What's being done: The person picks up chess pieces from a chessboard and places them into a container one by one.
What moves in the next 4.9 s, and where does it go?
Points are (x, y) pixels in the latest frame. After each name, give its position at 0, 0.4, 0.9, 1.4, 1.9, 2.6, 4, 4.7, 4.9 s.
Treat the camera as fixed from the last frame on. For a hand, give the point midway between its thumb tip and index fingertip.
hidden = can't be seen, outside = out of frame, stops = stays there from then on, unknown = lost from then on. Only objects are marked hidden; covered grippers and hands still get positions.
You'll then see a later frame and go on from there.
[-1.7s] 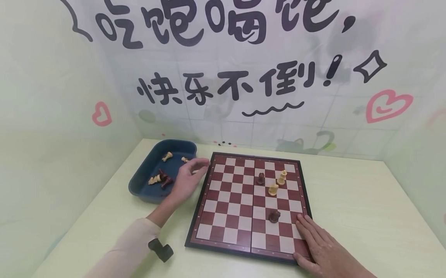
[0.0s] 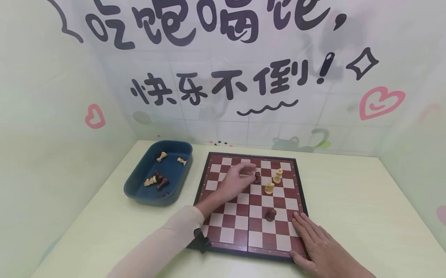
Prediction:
dark brown chess piece: (257, 178) (257, 177) (258, 178) (258, 179) (256, 170) (250, 174) (208, 171) (181, 171) (175, 172)
left hand: (249, 171) (253, 173) (254, 174) (253, 175) (251, 165) (246, 170) (202, 166) (174, 166) (171, 167)

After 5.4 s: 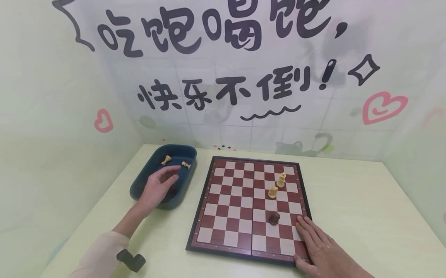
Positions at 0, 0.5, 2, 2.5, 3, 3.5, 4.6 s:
left hand: (174, 172) (187, 168) (236, 185) (251, 196) (265, 207) (272, 215) (270, 209)

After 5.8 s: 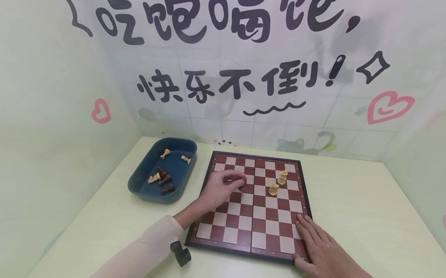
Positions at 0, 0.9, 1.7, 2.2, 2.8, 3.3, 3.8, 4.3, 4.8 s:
dark brown chess knight: (242, 185) (215, 172) (196, 169) (187, 167) (178, 165) (176, 170) (174, 175) stops
left hand: (239, 180) (211, 168) (191, 164) (181, 163) (174, 160) (187, 160) (206, 165) (219, 168) (227, 171)

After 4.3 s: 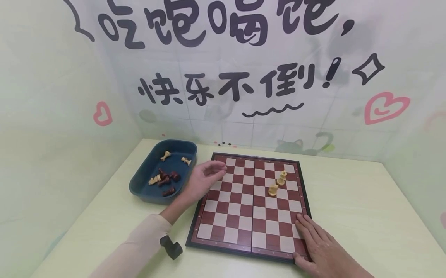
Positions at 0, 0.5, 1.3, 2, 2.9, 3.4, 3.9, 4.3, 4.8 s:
cream chess knight: (273, 189) (273, 189) (273, 189) (273, 189) (274, 188) (274, 188) (275, 181) (271, 179) (263, 176)
left hand: (218, 169) (226, 171) (244, 176) (262, 183) (270, 186) (271, 185) (271, 178) (268, 176) (260, 173)

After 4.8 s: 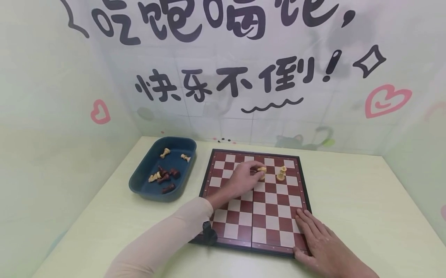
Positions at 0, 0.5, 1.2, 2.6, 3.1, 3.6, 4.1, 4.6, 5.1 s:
cream chess knight: (262, 173) (256, 171) (242, 164) (200, 151) (187, 151) (165, 158) stops
left hand: (259, 170) (253, 168) (238, 160) (196, 147) (182, 146) (173, 145) (183, 145) (195, 144) (204, 142)

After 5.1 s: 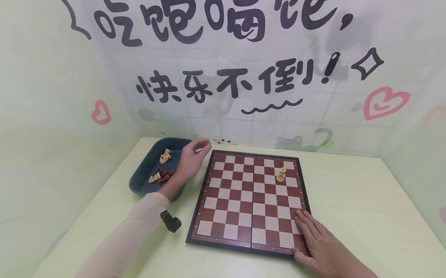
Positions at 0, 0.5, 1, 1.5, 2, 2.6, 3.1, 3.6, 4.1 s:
left hand: (204, 143) (215, 142) (227, 145) (241, 147) (255, 150) (276, 161) (280, 169) (281, 170) (281, 165)

